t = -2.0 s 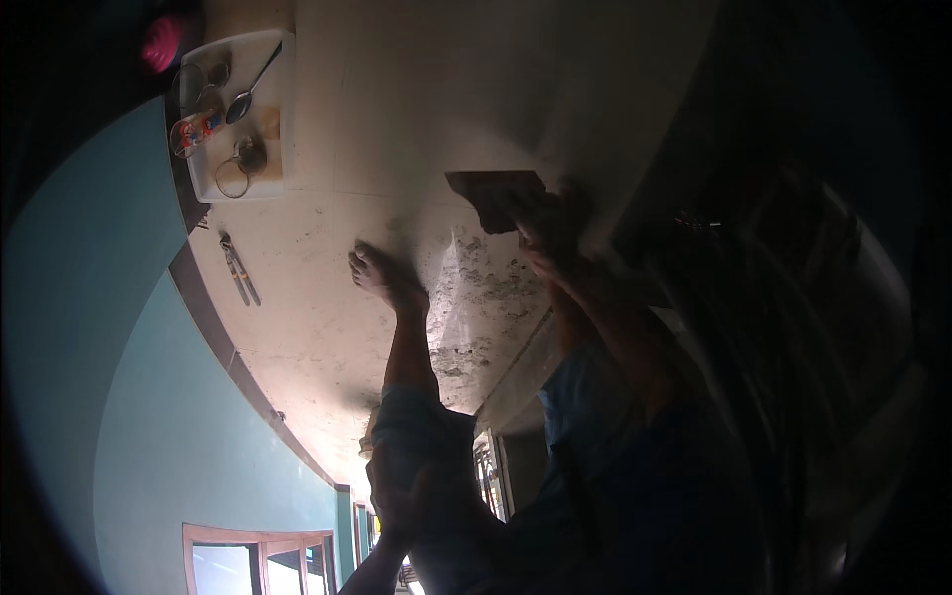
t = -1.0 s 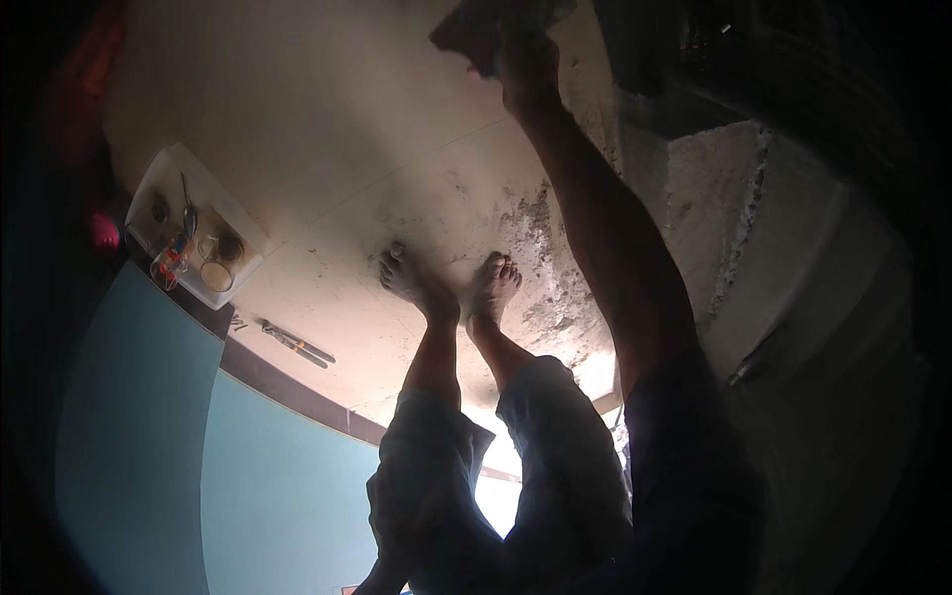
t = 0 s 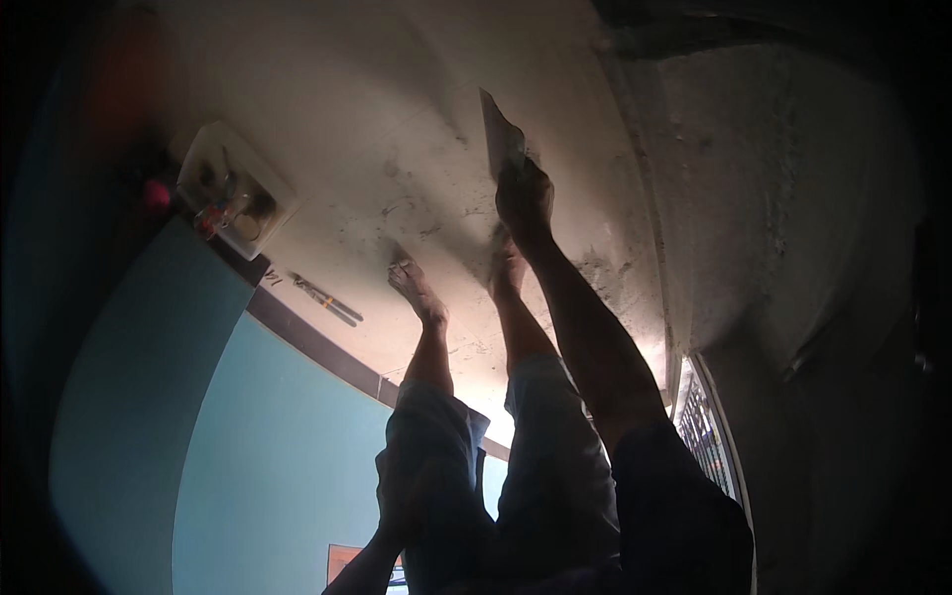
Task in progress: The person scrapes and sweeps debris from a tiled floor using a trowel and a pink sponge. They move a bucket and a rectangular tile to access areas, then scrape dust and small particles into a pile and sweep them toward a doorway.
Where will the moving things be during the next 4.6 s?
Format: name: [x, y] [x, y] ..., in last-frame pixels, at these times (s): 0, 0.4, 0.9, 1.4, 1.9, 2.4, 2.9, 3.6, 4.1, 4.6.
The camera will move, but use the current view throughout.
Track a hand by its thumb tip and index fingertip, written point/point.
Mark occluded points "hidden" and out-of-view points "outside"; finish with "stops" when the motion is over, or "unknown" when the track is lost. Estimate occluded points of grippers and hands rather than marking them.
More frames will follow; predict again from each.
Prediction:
reddish flat scraper trowel: [503, 138] [440, 178] [408, 254] [324, 311] [314, 261] [458, 250] [512, 258] [534, 233] [564, 318] [563, 124]
long-handled metal pincers: [324, 299] [324, 299] [334, 303] [369, 391] [309, 304] [304, 304] [304, 304] [304, 304] [304, 304] hidden
left hand: [426, 463]/[394, 441] [377, 365]/[354, 357] [347, 297]/[323, 289] [382, 384]/[360, 374] [309, 290]/[287, 282] [362, 346]/[345, 328] [396, 452]/[386, 435] [392, 445]/[383, 425] [427, 503]/[438, 480] [437, 451]/[453, 420]
right hand: [510, 166]/[510, 162] [459, 190]/[433, 171] [412, 271]/[425, 257] [338, 316]/[344, 317] [325, 276]/[334, 272] [457, 250]/[473, 250] [504, 263]/[513, 265] [534, 237]/[528, 240] [562, 320]/[554, 319] [568, 130]/[556, 127]

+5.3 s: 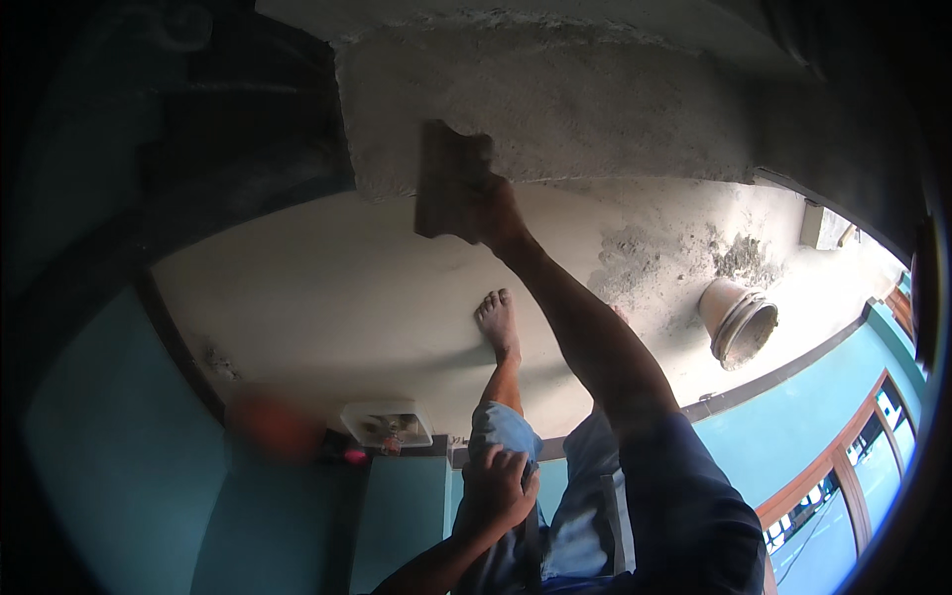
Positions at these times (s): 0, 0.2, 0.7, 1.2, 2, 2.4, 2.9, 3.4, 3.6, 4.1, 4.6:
reddish flat scraper trowel: [451, 180] [394, 80] [634, 112] [711, 150] [699, 126] [727, 176] [699, 255] [590, 211] [672, 259] [674, 230] [691, 215]
left hand: [536, 474]/[526, 456] [527, 468]/[515, 449] [540, 452]/[529, 433] [582, 444]/[567, 430] [631, 425]/[620, 406] [576, 402]/[572, 377] [564, 416]/[569, 383] [568, 426]/[571, 395] [575, 418]/[584, 387] [581, 419]/[583, 393] [593, 418]/[589, 394]
right hand: [456, 191]/[456, 184] [394, 98]/[406, 78] [620, 116]/[629, 117] [708, 147]/[703, 144] [698, 133]/[706, 137] [727, 171]/[718, 176] [695, 250]/[685, 254] [592, 222]/[586, 224] [672, 261]/[664, 263] [677, 234]/[669, 237] [698, 219]/[689, 226]

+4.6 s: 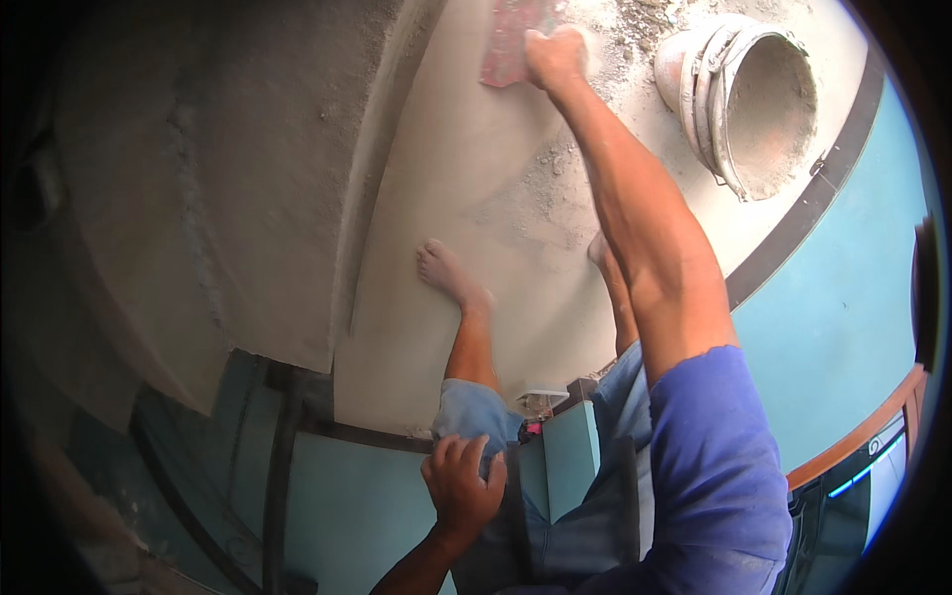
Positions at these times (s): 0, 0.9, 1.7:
reddish flat scraper trowel: [516, 40] [608, 129] [596, 185]
left hand: [498, 458]/[484, 440] [511, 457]/[495, 441] [530, 440]/[512, 421]
right hand: [526, 34]/[537, 48] [610, 158]/[612, 148] [627, 209]/[617, 196]

